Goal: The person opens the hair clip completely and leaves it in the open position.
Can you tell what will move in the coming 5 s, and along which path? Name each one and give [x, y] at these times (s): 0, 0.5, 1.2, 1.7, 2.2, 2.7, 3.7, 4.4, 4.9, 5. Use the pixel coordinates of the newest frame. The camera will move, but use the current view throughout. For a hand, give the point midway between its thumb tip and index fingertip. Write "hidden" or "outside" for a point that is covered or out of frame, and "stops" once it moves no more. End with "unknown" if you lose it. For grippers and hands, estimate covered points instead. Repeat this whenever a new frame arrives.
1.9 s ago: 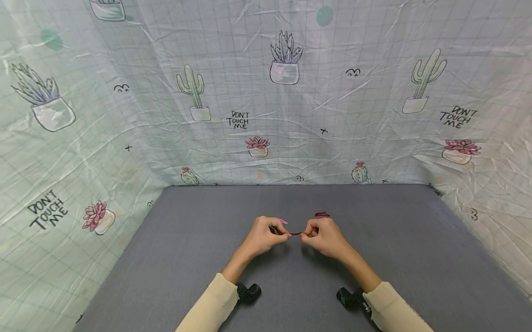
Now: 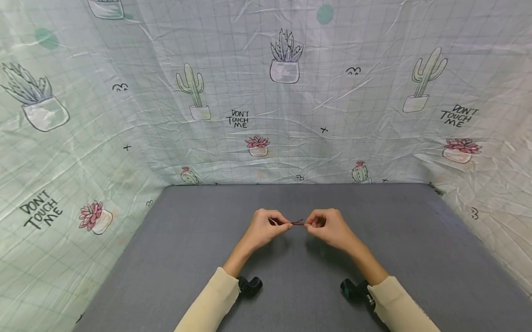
dark red hair clip: [298, 223] [300, 208] [302, 207] [302, 212] [302, 214] [301, 213] hidden hidden hidden hidden
left hand: [290, 227] [293, 211] [295, 209] [295, 214] [295, 215] [294, 214] [274, 215] stops
right hand: [304, 228] [307, 213] [307, 212] [306, 216] [306, 218] [307, 214] [286, 219] [283, 222] stops

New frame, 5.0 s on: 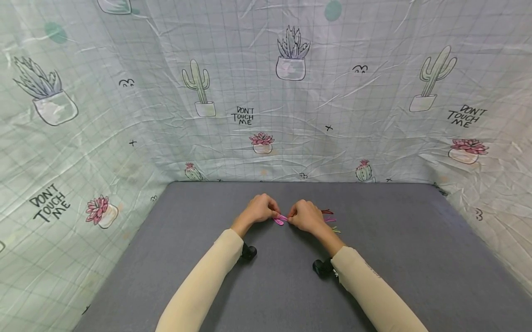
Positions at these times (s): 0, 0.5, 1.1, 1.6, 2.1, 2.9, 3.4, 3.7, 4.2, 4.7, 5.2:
pink hair clip: [283, 218] [284, 216] [286, 214] [290, 217] [295, 226] [298, 232] stops
left hand: [279, 216] [278, 215] [280, 213] [284, 217] [288, 227] [292, 231] stops
right hand: [287, 221] [288, 219] [291, 217] [296, 221] [300, 229] [303, 235] [304, 236] [304, 235] [306, 235] stops

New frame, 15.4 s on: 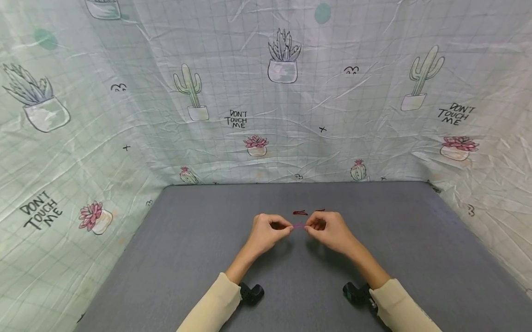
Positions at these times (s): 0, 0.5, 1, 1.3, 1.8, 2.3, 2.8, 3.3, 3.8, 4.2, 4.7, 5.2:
pink hair clip: [299, 226] [302, 213] [303, 214] [302, 216] [302, 220] stops
left hand: [292, 229] [294, 215] [296, 215] [296, 217] [294, 221] [295, 221] [293, 219] [279, 214] [266, 218] stops
right hand: [304, 229] [309, 217] [310, 218] [308, 220] [307, 222] [308, 223] [307, 221] [299, 218] [284, 222] [277, 227] stops

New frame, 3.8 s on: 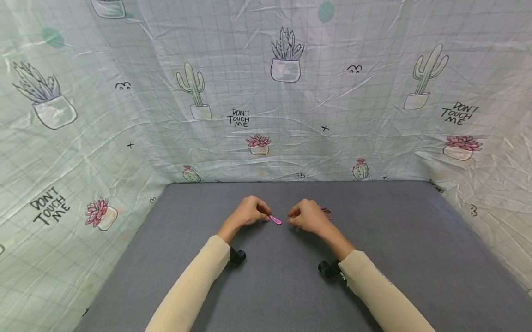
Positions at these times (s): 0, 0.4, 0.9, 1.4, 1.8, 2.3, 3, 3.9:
pink hair clip: [275, 219] [275, 221] [275, 222] [276, 222] [280, 222] [285, 223] [294, 223] [296, 226]
left hand: [268, 217] [270, 218] [269, 221] [270, 220] [273, 220] [279, 222] [286, 222] [290, 226]
right hand: [286, 220] [279, 225] [278, 226] [279, 226] [282, 226] [290, 226] [299, 226] [301, 227]

